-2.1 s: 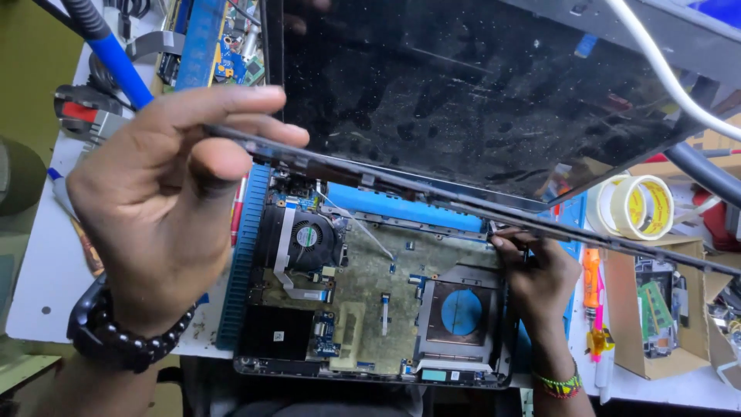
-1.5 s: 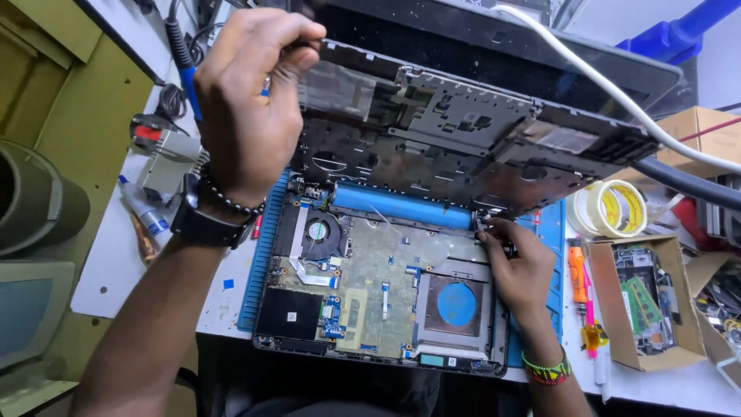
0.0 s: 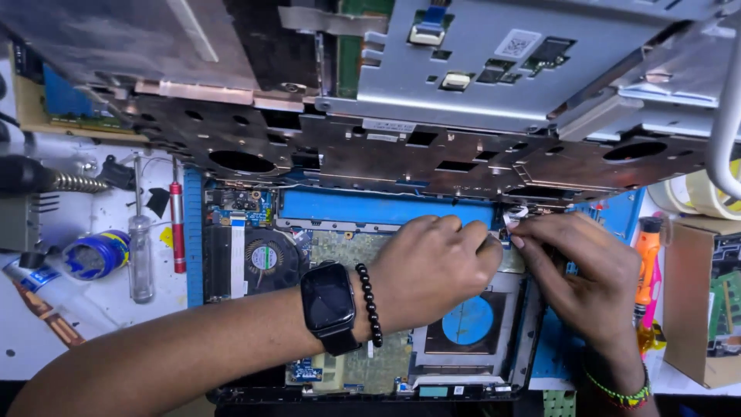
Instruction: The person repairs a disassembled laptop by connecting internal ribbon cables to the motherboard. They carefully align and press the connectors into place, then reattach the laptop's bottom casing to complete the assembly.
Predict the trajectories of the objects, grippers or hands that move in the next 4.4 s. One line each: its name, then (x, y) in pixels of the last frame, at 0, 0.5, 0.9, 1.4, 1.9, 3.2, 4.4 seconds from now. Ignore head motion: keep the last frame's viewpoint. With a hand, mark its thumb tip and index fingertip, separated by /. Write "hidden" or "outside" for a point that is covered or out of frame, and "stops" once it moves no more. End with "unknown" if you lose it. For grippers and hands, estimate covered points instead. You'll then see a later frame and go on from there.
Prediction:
left hand: (472, 250)/(483, 250) (486, 252)/(486, 246) (501, 237)/(481, 248) (484, 239)/(487, 248) (501, 244)/(494, 242) (495, 257)/(495, 246) (487, 257)/(490, 250)

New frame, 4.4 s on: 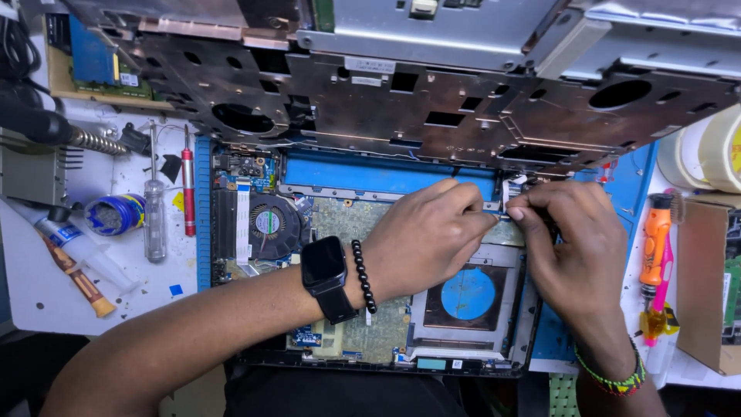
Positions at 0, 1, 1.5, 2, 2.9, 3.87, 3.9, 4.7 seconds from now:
left hand: (485, 228)/(489, 222) (488, 214)/(489, 218) (497, 208)/(492, 201) (504, 194)/(502, 185) (496, 205)/(512, 185) (502, 205)/(515, 191) (503, 204)/(516, 190) (503, 196)/(513, 182)
right hand: (517, 207)/(515, 209) (516, 209)/(512, 210) (519, 218)/(509, 207) (523, 228)/(510, 209) (525, 222)/(517, 207) (510, 207)/(513, 207) (511, 207)/(514, 207) (539, 217)/(538, 218)

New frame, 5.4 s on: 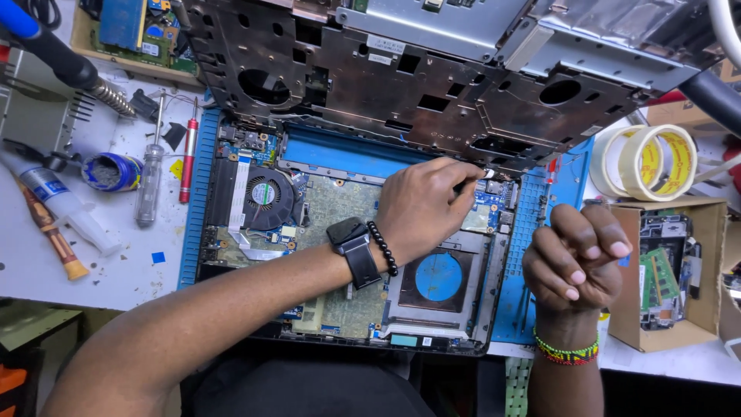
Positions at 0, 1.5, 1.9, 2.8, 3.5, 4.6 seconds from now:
left hand: (474, 183)/(481, 175) (474, 180)/(481, 169) (463, 191)/(477, 173) (450, 209)/(451, 217) (454, 209)/(457, 209) (457, 209)/(462, 202)
right hand: (593, 255)/(620, 253) (477, 191)/(477, 186) (481, 185)/(483, 184) (479, 191)/(479, 188) (479, 192)/(480, 189) (477, 193)/(475, 192)

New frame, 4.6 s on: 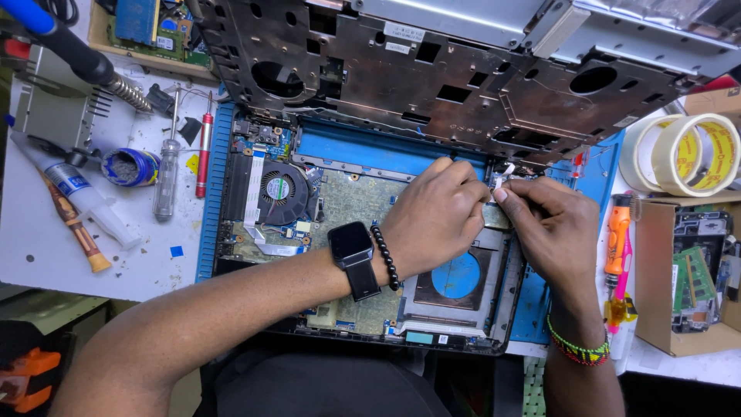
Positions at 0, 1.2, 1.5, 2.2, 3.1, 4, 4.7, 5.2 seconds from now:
left hand: (478, 204)/(482, 197) (491, 190)/(493, 200) (493, 190)/(495, 198) (441, 216)/(446, 212) (297, 250)/(294, 240) (288, 237)/(285, 229) (452, 241)/(438, 238) (484, 200)/(477, 197)
right hand: (499, 188)/(496, 187) (505, 187)/(497, 184) (506, 188)/(497, 185) (516, 210)/(497, 204) (504, 189)/(505, 183) (500, 187)/(506, 183) (501, 187)/(504, 183) (505, 191)/(499, 190)

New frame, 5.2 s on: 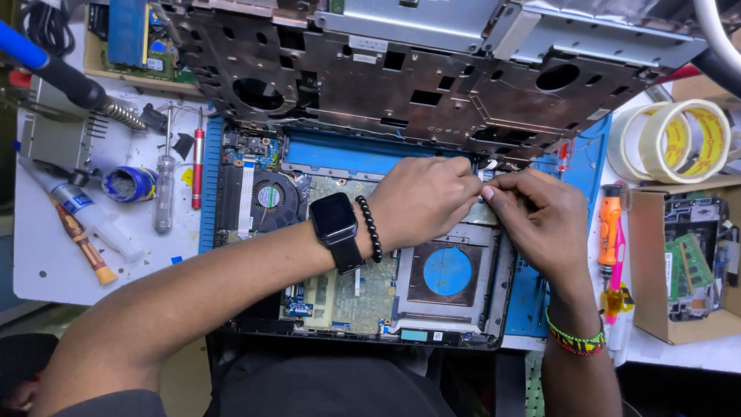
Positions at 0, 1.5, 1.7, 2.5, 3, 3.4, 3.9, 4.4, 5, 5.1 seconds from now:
left hand: (470, 197)/(464, 194) (468, 225)/(462, 211) (469, 222)/(460, 209) (461, 230)/(462, 208) (464, 228)/(466, 205) stops

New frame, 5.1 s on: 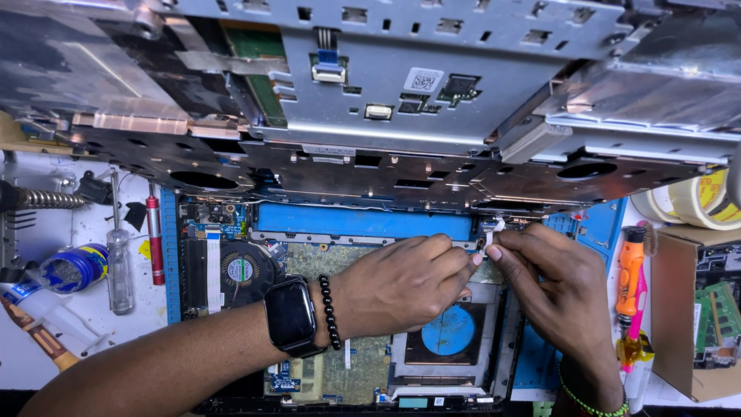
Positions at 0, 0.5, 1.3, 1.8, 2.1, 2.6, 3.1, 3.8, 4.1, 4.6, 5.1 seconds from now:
left hand: (467, 293)/(473, 259) (478, 273)/(482, 247) (486, 245)/(476, 248) (486, 243)/(481, 246) (486, 241)/(476, 247) (486, 240)/(463, 261) (484, 246)/(485, 241) (481, 244)/(479, 246) (481, 246)/(482, 244) (479, 244)/(485, 239) (480, 245)/(486, 236)
right hand: (493, 251)/(488, 242) (495, 253)/(489, 245) (578, 271)/(572, 260) (581, 265)/(586, 252) (540, 252)/(542, 240) (549, 268)/(552, 265) (506, 266)/(520, 263) (515, 250)/(508, 248) (507, 250)/(518, 237) (496, 247)/(497, 240) (501, 248)/(493, 244)

